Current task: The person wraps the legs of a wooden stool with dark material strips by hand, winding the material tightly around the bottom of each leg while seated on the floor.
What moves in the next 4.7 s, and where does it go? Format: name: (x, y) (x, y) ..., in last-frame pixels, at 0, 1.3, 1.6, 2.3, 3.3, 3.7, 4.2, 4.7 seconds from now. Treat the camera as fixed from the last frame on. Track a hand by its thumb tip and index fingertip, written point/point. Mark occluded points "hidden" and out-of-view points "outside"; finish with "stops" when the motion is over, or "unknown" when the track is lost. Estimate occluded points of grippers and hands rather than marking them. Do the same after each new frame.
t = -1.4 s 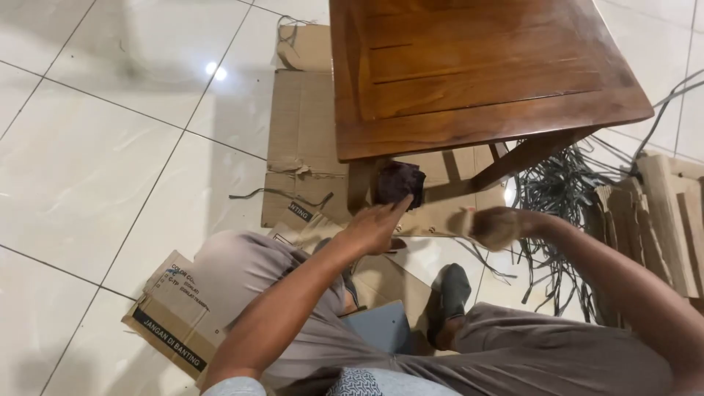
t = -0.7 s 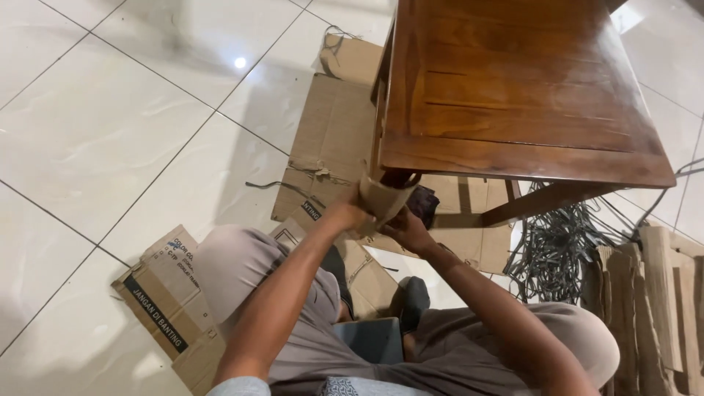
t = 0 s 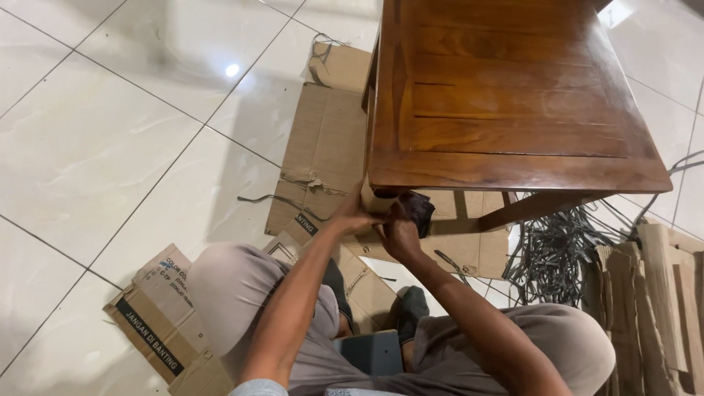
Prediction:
dark tying strip: (450, 263) (450, 263) (451, 258) (453, 249) (442, 224) (407, 221) (398, 217) (408, 218)
left hand: (390, 224)/(368, 178) (385, 203)/(382, 182) (365, 181)/(377, 173) (396, 193)/(369, 169) (400, 199)/(375, 166) (386, 198)/(370, 163) (385, 201)/(352, 169) (395, 208)/(379, 174)
right hand: (373, 225)/(384, 223) (381, 220)/(388, 227) (404, 224)/(407, 199) (458, 262)/(451, 253) (428, 203)/(427, 188) (386, 213)/(393, 194) (390, 210)/(393, 195) (399, 210)/(401, 195)

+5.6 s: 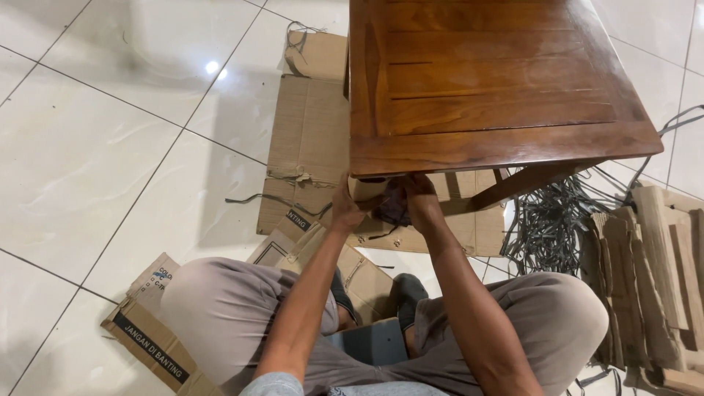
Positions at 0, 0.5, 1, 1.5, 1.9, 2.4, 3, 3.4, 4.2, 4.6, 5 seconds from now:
dark tying strip: (396, 201) (388, 201) (370, 200) (376, 201) (373, 203) (370, 205) (375, 204) (377, 204) (375, 201) (377, 200) (382, 195)
left hand: (385, 201)/(364, 173) (383, 207)/(364, 182) (352, 187)/(356, 175) (373, 209)/(348, 179) (373, 213)/(352, 173) (371, 217)/(345, 177) (373, 213)/(351, 172) (364, 212)/(350, 176) (349, 182)/(356, 170) (370, 181)/(365, 168) (385, 195)/(362, 161)
right hand: (402, 176)/(395, 183) (385, 193)/(388, 194) (365, 203)/(383, 190) (375, 205)/(385, 205) (372, 205)/(385, 213) (357, 198)/(382, 215) (376, 213)/(378, 184) (371, 209)/(379, 181) (372, 204)/(383, 176) (379, 196)/(379, 187) (384, 202)/(382, 183)

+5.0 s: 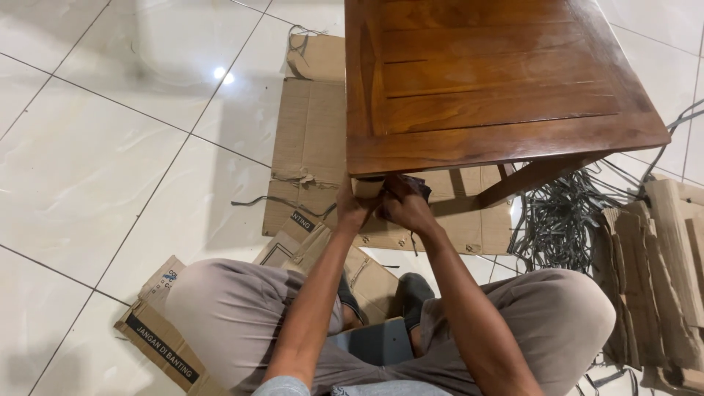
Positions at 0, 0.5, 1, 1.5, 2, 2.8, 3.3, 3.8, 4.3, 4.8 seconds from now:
dark tying strip: (382, 198) (391, 194) (388, 199) (367, 193) (363, 194) (367, 200) (364, 203) (360, 203) (356, 201) (359, 196)
left hand: (385, 198)/(361, 164) (392, 197)/(372, 175) (390, 197)/(365, 166) (367, 194)/(361, 161) (351, 172)/(349, 169) (353, 186)/(353, 188) (357, 193)/(355, 201) (365, 211)/(359, 214) (357, 216)/(357, 219) (358, 202)/(356, 198)
right hand: (384, 205)/(381, 186) (409, 181)/(410, 181) (396, 202)/(389, 192) (366, 207)/(376, 188) (357, 202)/(374, 178) (384, 198)/(384, 202) (371, 200)/(375, 210) (365, 199)/(368, 203) (359, 199)/(372, 200) (364, 197)/(376, 201)

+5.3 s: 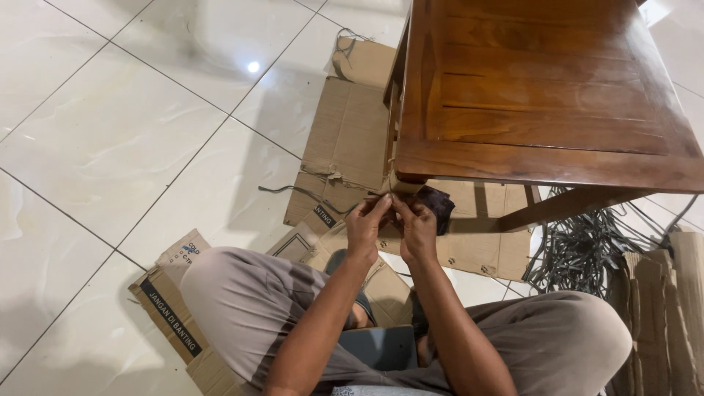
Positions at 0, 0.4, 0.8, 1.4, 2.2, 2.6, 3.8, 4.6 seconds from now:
left hand: (388, 199)/(384, 199) (390, 194)/(388, 199) (391, 191)/(388, 203) (391, 199)/(383, 209) (384, 197)/(392, 197) (388, 194)/(387, 195) (383, 206)/(382, 203) (376, 190)/(376, 187)
right hand: (393, 197)/(404, 207) (393, 196)/(402, 205) (390, 197)/(398, 204) (392, 204)/(395, 206) (401, 203)/(399, 204) (398, 204)/(398, 206) (393, 206)/(391, 203) (396, 214)/(398, 211)

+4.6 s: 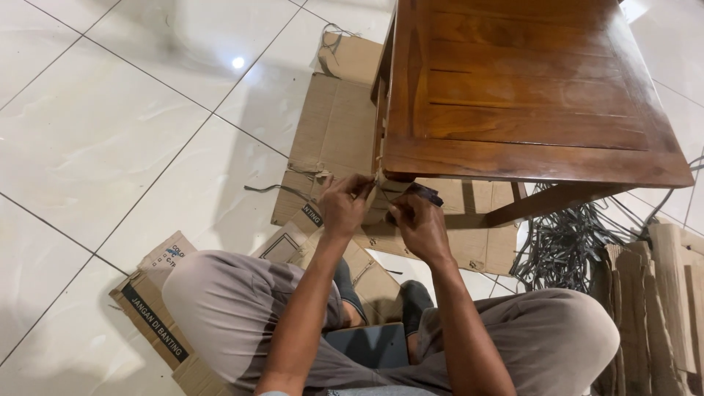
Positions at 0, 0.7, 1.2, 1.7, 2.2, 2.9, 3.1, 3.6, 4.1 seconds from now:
left hand: (371, 187)/(371, 184) (369, 202)/(373, 204) (377, 202)/(376, 199) (379, 192)/(379, 195) (377, 189)/(378, 190) (378, 191)/(382, 192) stops
right hand: (392, 210)/(393, 208) (387, 205)/(386, 206) (384, 202)/(382, 195) (384, 198)/(384, 196) (385, 200)/(383, 196) (389, 197)/(391, 193) (388, 195)/(392, 195) (385, 195)/(384, 195) (385, 197)/(383, 197)

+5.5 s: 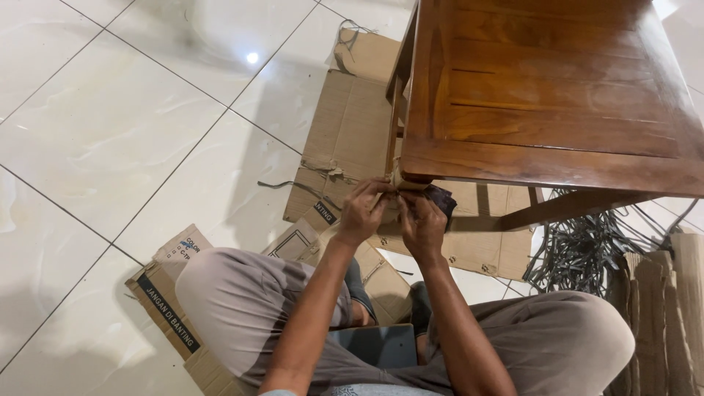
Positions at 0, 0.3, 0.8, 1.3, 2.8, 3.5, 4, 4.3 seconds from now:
dark tying strip: (395, 192) (393, 193) (392, 193) (392, 196) (333, 180) stops
dark tying strip: hidden hidden hidden hidden hidden (541, 280) (517, 278) (523, 273)
left hand: (390, 192)/(394, 189) (388, 192)/(392, 186) (385, 187)/(390, 183) (386, 187)/(389, 182) (439, 280)/(433, 272) (442, 283)/(439, 276) (441, 279)/(438, 273) (444, 276)/(441, 270)
right hand: (396, 199)/(404, 208) (397, 200)/(402, 203) (401, 202)/(402, 206) (398, 207)/(398, 207) (478, 260)/(482, 260) (540, 280)/(535, 271) (505, 285)/(506, 276) (485, 280)/(505, 275)

